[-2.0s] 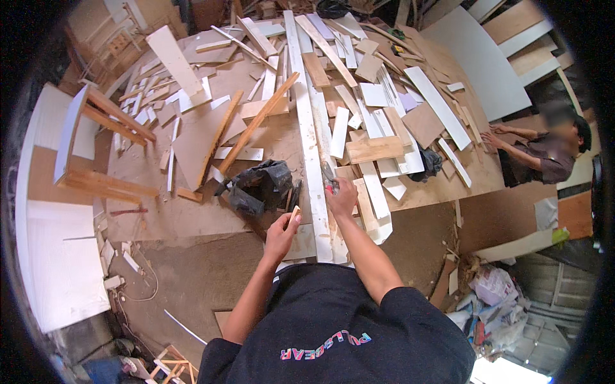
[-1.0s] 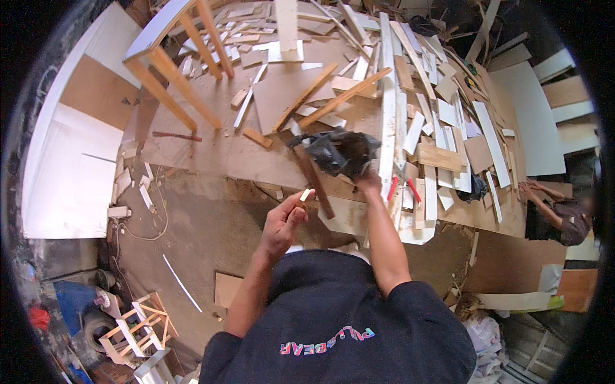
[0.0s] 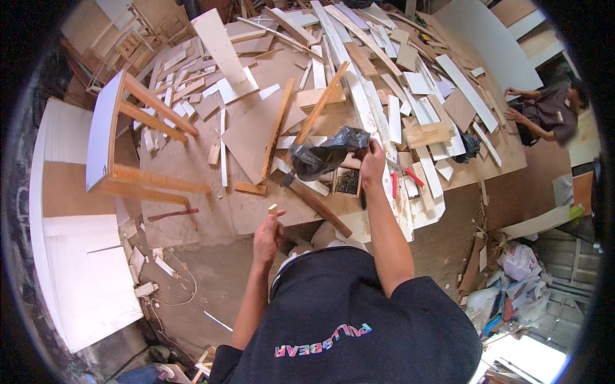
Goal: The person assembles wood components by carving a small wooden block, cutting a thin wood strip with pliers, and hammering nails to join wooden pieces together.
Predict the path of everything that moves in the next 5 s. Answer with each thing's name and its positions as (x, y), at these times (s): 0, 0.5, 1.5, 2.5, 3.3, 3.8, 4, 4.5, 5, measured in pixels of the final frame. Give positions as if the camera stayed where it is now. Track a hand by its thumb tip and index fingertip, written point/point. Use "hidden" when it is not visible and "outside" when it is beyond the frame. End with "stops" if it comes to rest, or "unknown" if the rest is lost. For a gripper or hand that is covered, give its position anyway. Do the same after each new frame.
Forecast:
short wood strip: (273, 209) (303, 193) (113, 170) (107, 171) (84, 161) (103, 157) (127, 169) (147, 160) (150, 152)
black plastic bag: (329, 154) (350, 117) stops
small white-topped wooden table: (139, 149) (139, 149) (139, 149) (132, 140) (116, 159) (150, 186) (173, 196) (191, 191) (190, 189)
left hand: (274, 214)/(287, 212) (296, 201)/(306, 201) (113, 184)/(109, 178) (108, 182)/(105, 173) (81, 178)/(85, 155) (97, 178)/(101, 165) (122, 185)/(128, 173) (146, 171)/(154, 163) (145, 168)/(151, 158)
right hand: (365, 141)/(361, 140) (353, 166)/(356, 154) (141, 156)/(141, 140) (132, 162)/(137, 147) (95, 141)/(98, 125) (113, 125)/(118, 121) (136, 143)/(140, 144) (153, 136)/(158, 141) (166, 133)/(173, 133)

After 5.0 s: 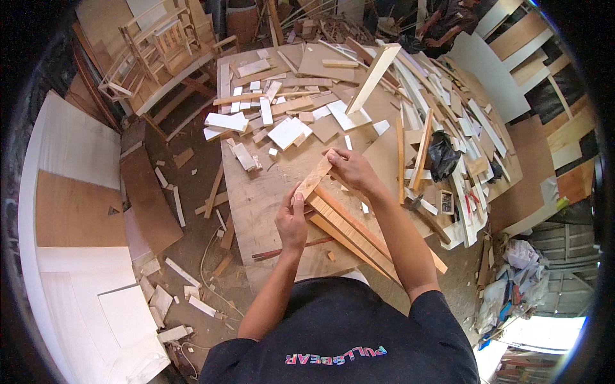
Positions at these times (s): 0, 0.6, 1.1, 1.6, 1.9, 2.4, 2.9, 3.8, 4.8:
small white-topped wooden table: (346, 221) (343, 215) (358, 225) stops
left hand: (298, 195)/(299, 184) (295, 190)/(297, 179) (280, 213)/(278, 204) (280, 259)/(276, 250) (274, 269)/(271, 261) (281, 281)/(279, 276) (346, 302)/(347, 297) (439, 227)/(440, 222) (442, 217)/(440, 217)
right hand: (328, 156)/(324, 157) (327, 153)/(322, 159) (362, 177)/(365, 165) (320, 279)/(319, 272) (332, 276)/(331, 270) (310, 278)/(310, 274) (371, 296)/(370, 291) (445, 237)/(447, 229) (447, 211)/(444, 206)

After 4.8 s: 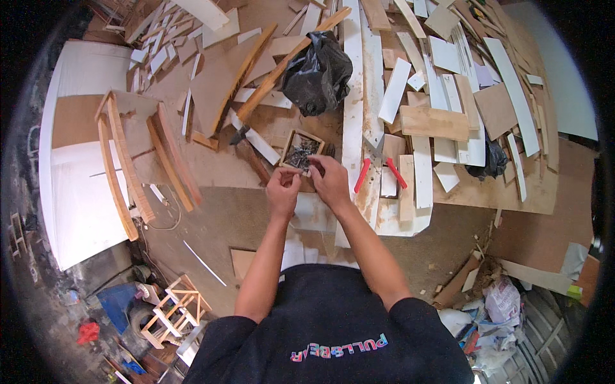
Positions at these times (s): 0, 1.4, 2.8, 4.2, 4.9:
left hand: (297, 174)/(295, 173) (297, 166)/(295, 157) (289, 168)/(288, 162) (302, 155)/(300, 153) (303, 158)/(300, 153)

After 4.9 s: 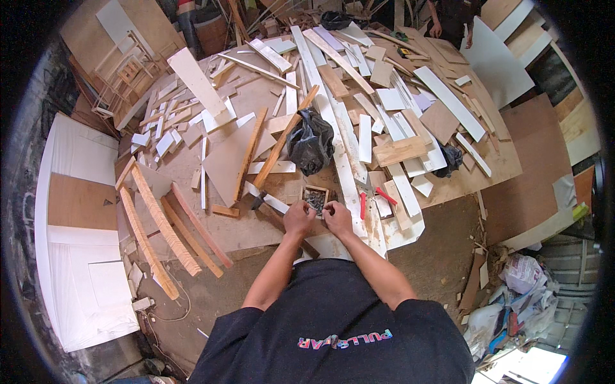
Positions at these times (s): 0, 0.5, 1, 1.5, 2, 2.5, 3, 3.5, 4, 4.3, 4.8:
wooden-handled hammer: (277, 221) (277, 221) (277, 221) (277, 221) (277, 221) (277, 221) (277, 221) (277, 221) (275, 222) (284, 230) (218, 299)
small metal nails: hidden hidden hidden (316, 207) (316, 211) (318, 210) (311, 219) (314, 231) (288, 270) (243, 307) (179, 316)
left hand: (310, 210)/(306, 208) (308, 213)/(305, 210) (305, 213)/(304, 210) (315, 206)/(316, 205) (314, 213)/(312, 209) (316, 211)/(314, 207) (309, 223)/(309, 219) (308, 232)/(309, 229) (282, 276)/(279, 268) (243, 314)/(238, 302) (179, 319)/(177, 314)
right hand: (323, 210)/(325, 207) (313, 196)/(318, 197) (316, 203)/(319, 203) (318, 208)/(317, 212) (318, 209)/(320, 213) (321, 208)/(321, 212) (315, 218)/(315, 214) (319, 229)/(319, 229) (286, 234)/(289, 222) (290, 238)/(294, 234) (223, 296)/(230, 291)

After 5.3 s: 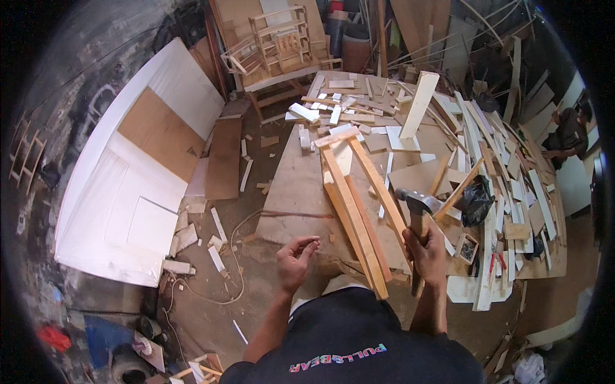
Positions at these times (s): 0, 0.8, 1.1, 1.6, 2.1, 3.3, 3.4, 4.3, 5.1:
short wood strip: (336, 137) (345, 143) (346, 152) stops
wooden-handled hammer: (419, 230) (374, 128) (373, 140) (368, 131) (367, 134) stops
small metal nails: (317, 241) (332, 146) stops
left hand: (314, 244)/(316, 239) (329, 149)/(327, 148) (329, 152)/(328, 151) (328, 154)/(325, 153) (328, 153)/(325, 153) (328, 147)/(328, 143) stops
right hand: (403, 234)/(408, 234) (364, 137)/(378, 139) (365, 152)/(373, 148) (360, 148)/(365, 139) (363, 152)/(363, 144) (359, 150)/(359, 139) (359, 150)/(359, 140) (359, 151)/(359, 142) (361, 151)/(365, 145)

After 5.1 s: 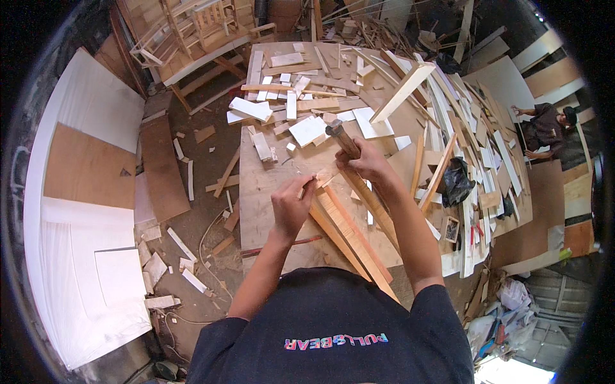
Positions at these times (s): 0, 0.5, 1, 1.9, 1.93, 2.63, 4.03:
small white-topped wooden table: (352, 219) (355, 235) stops
wooden-handled hammer: (350, 148) (395, 181) (427, 307) (451, 260) (451, 255) (450, 232) (463, 304)
small metal nails: (316, 178) (314, 196) (412, 305) hidden hidden hidden (453, 306)
left hand: (313, 183)/(311, 176) (313, 200)/(312, 194) (404, 308)/(414, 302) (440, 264)/(438, 260) (440, 260)/(439, 256) (436, 237)/(435, 234) (447, 312)/(447, 306)
right hand: (342, 163)/(344, 151) (379, 185)/(392, 174) (412, 306)/(420, 300) (450, 247)/(453, 249) (450, 243)/(453, 244) (446, 234)/(448, 230) (454, 309)/(456, 304)

